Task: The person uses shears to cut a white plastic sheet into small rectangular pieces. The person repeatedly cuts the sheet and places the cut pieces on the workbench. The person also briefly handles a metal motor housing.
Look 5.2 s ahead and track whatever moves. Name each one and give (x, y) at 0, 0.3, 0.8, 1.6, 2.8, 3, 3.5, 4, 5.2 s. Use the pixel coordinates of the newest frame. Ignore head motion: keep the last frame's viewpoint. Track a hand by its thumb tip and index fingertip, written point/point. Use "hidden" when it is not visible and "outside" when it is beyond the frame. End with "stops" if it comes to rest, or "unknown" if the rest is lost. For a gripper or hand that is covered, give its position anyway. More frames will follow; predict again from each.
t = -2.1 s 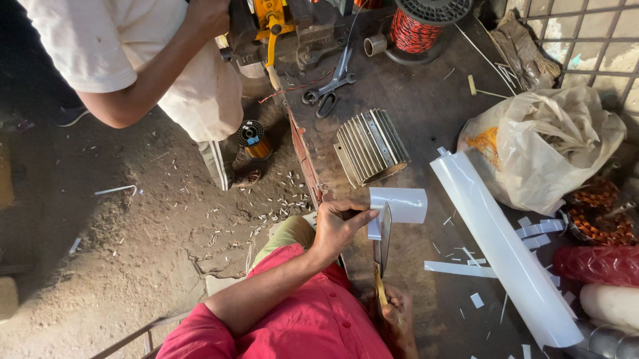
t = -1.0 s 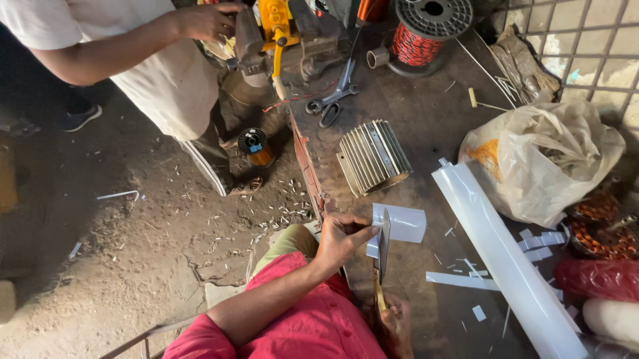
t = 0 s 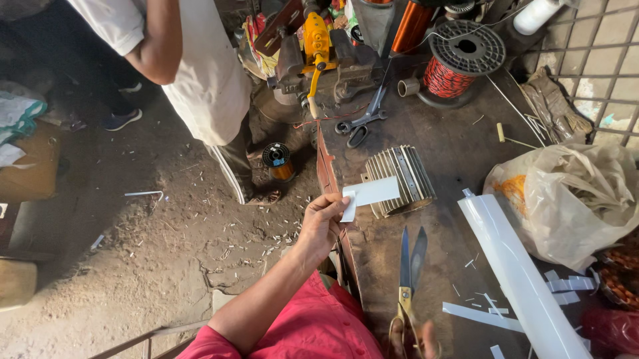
brass-handled shears: (405, 294) (397, 293) (394, 298) (390, 300) (386, 297) (386, 297) (385, 294) (385, 291) (406, 300)
white plastic sheet: (372, 191) (375, 198) (377, 200) (411, 218) (410, 221) (410, 222) (408, 220) (408, 218) (375, 175)
narrow white plastic template strip: (348, 208) (354, 216) (356, 220) (385, 242) (383, 241) (383, 243) (382, 240) (382, 241) (348, 196)
left hand: (345, 202)/(344, 201) (350, 206)/(349, 204) (352, 208)/(349, 207) (385, 226)/(384, 222) (383, 226)/(383, 222) (383, 227)/(384, 224) (382, 224)/(382, 221) (383, 224)/(383, 223) (342, 187)/(344, 188)
right hand: (432, 323)/(395, 327) (407, 322)/(387, 327) (407, 329)/(385, 325) (396, 346)/(380, 329) (391, 339)/(376, 326) (390, 337)/(375, 326) (385, 332)/(375, 322) (390, 332)/(371, 322) (440, 340)/(394, 339)

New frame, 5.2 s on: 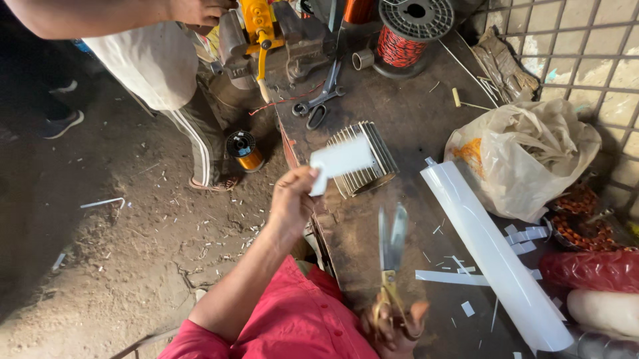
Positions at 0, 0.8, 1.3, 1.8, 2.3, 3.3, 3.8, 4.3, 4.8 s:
brass-handled shears: (388, 276) (361, 291) (366, 283) (355, 270) (355, 273) stops
white plastic sheet: (342, 158) (390, 198) (396, 223) (383, 215) (383, 213) (389, 219) (388, 223) (388, 235) (381, 231)
narrow white plastic template strip: (318, 182) (380, 215) (382, 240) (371, 241) (370, 245) (378, 229) (377, 227) (376, 236) (372, 236)
left hand: (311, 173)/(313, 175) (382, 199)/(380, 195) (382, 224)/(382, 220) (369, 226)/(367, 222) (369, 230)/(367, 227) (376, 212)/(374, 206) (376, 214)/(376, 207) (377, 224)/(377, 218) (371, 224)/(370, 220)
right hand: (424, 308)/(381, 315) (378, 338)/(355, 320) (375, 319)/(355, 303) (358, 320)/(347, 306) (341, 312)/(349, 309) (342, 303)/(352, 312) (344, 301)/(352, 310) (347, 302)/(356, 314) (340, 296)/(348, 306)

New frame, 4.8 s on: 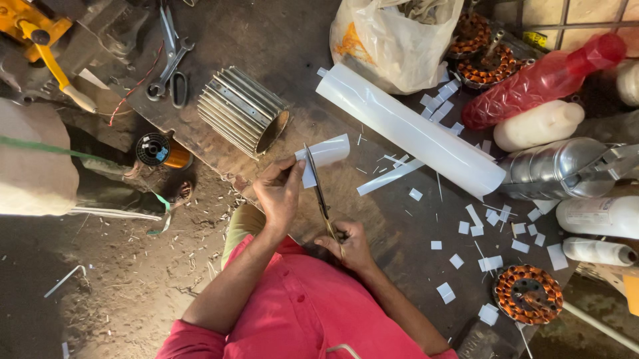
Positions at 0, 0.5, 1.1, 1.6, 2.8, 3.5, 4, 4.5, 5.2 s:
brass-handled shears: (323, 209) (324, 212) (329, 203) (327, 205) (327, 205) (339, 217) (333, 200) stops
white plastic sheet: (324, 153) (357, 170) (357, 170) (354, 171) (324, 159) (315, 124) (334, 138) (335, 138) (335, 143)
narrow white plastic template strip: (309, 174) (301, 177) (298, 187) (296, 196) (313, 190) (303, 162) (320, 178) (324, 178) (316, 164)
left hand: (300, 164)/(298, 159) (298, 168)/(297, 164) (416, 94)/(417, 89) (295, 184)/(297, 180) (309, 178)/(304, 170) (295, 149)/(292, 145) (313, 165)/(311, 161) (314, 167)/(313, 163) (308, 150)/(304, 141)
right hand: (316, 241)/(329, 242) (323, 239)/(335, 239) (342, 234)/(350, 217) (353, 183)/(371, 153) (343, 199)/(346, 183) (354, 245)/(351, 249) (342, 234)/(329, 220) (332, 232)/(334, 224) (324, 230)/(338, 230)

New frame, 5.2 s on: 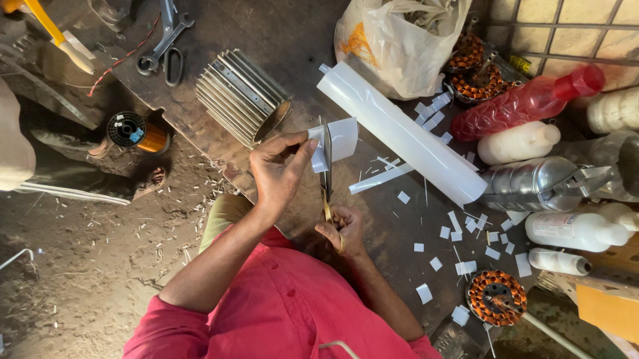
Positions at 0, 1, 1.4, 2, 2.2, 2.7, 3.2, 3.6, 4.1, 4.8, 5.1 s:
brass-handled shears: (326, 199) (336, 196) (339, 191) (339, 191) (339, 191) (339, 191) (341, 200) (330, 201) (327, 196) stops
white plastic sheet: (334, 140) (338, 141) (338, 141) (320, 153) (322, 155) (317, 151) (317, 130) (327, 127) (327, 132) stops
narrow white plastic template strip: (318, 158) (335, 126) (341, 116) (304, 179) (312, 181) (309, 179) (309, 162) (320, 159) (323, 167) (322, 150) (321, 151)
left hand: (312, 143)/(308, 134) (387, 82)/(387, 72) (338, 117)/(341, 109) (304, 170)/(305, 161) (310, 173)/(306, 162) (305, 168)/(302, 160) (304, 149)/(301, 141) (315, 146)/(313, 138) (316, 153)/(314, 149) (314, 136)/(309, 127) (313, 136)/(310, 128)
right hand: (315, 226)/(328, 227) (325, 220)/(345, 220) (346, 175)/(353, 173) (324, 156)/(335, 138) (327, 160)/(337, 142) (338, 199)/(347, 171) (344, 225)/(347, 229) (341, 238)/(327, 233) (325, 226)/(326, 223) (319, 224)/(331, 228) (317, 224)/(329, 227)

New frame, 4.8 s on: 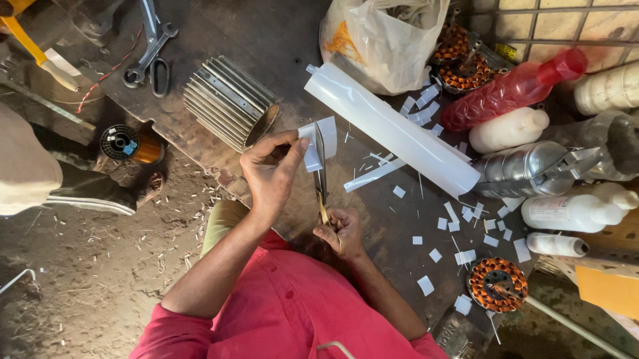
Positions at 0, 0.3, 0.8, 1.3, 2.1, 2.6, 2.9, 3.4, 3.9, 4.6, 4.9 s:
brass-handled shears: (321, 199) (321, 199) (325, 199) (329, 207) (329, 197) (329, 197) (324, 200) (334, 212) (320, 199) stops
white plastic sheet: (318, 138) (317, 140) (320, 140) (329, 151) (325, 134) (323, 149) (308, 138) (305, 131) (307, 134) (309, 139) (313, 137)
narrow white plastic template strip: (312, 156) (310, 157) (314, 157) (310, 162) (303, 169) (316, 175) (305, 170) (305, 163) (311, 169) (311, 157) (313, 154)
left hand: (303, 143)/(297, 133) (302, 142)/(298, 135) (308, 145)/(305, 137) (362, 84)/(361, 75) (302, 162)/(302, 155) (313, 167)/(309, 158) (301, 160)/(297, 154) (300, 151)/(297, 146) (306, 158)/(303, 153) (304, 146)/(299, 133) (306, 141)/(301, 130)
right hand: (314, 229)/(327, 232) (312, 229)/(324, 231) (317, 225)/(323, 232) (330, 238)/(339, 232) (320, 140)/(328, 123) (335, 171)/(341, 141) (335, 232)/(331, 206) (348, 240)/(337, 243) (329, 232)/(314, 221) (314, 233)/(322, 232) (317, 232)/(325, 231)

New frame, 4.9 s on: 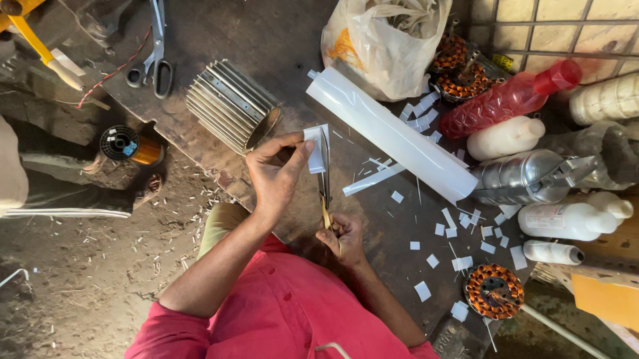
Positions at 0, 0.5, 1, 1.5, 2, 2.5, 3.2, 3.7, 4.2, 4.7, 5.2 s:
brass-handled shears: (324, 199) (327, 203) (333, 204) (344, 208) (357, 208) (362, 160) stops
white plastic sheet: (316, 142) (321, 144) (329, 152) (357, 153) hidden hidden hidden hidden hidden hidden hidden
narrow white plastic template strip: (316, 159) (319, 162) (327, 164) (353, 165) (336, 179) (316, 196) (278, 215) (246, 231) (335, 149) (308, 134) hidden
finned metal motor housing: (234, 107) (234, 107) (234, 107) (234, 107) (234, 107) (234, 107) (234, 107) (234, 107) (234, 107) (267, 114) (262, 119)
left hand: (309, 145)/(305, 135) (313, 149)/(310, 143) (323, 154)/(323, 148) (353, 152)/(351, 145) (442, 100)/(431, 89) (323, 203)/(323, 188) (251, 303)/(246, 290) (240, 238)/(236, 236) (295, 112)/(258, 52) (305, 116)/(270, 88) (302, 116)/(269, 90)
right hand: (319, 235)/(326, 234) (316, 232)/(330, 235) (328, 227)/(331, 232) (344, 221)/(351, 225) (373, 235)/(381, 227) (324, 215)/(333, 189) (269, 240)/(266, 236) (254, 234)/(252, 228) (336, 154)/(338, 149) (304, 135)/(305, 132) (300, 130)/(300, 126)

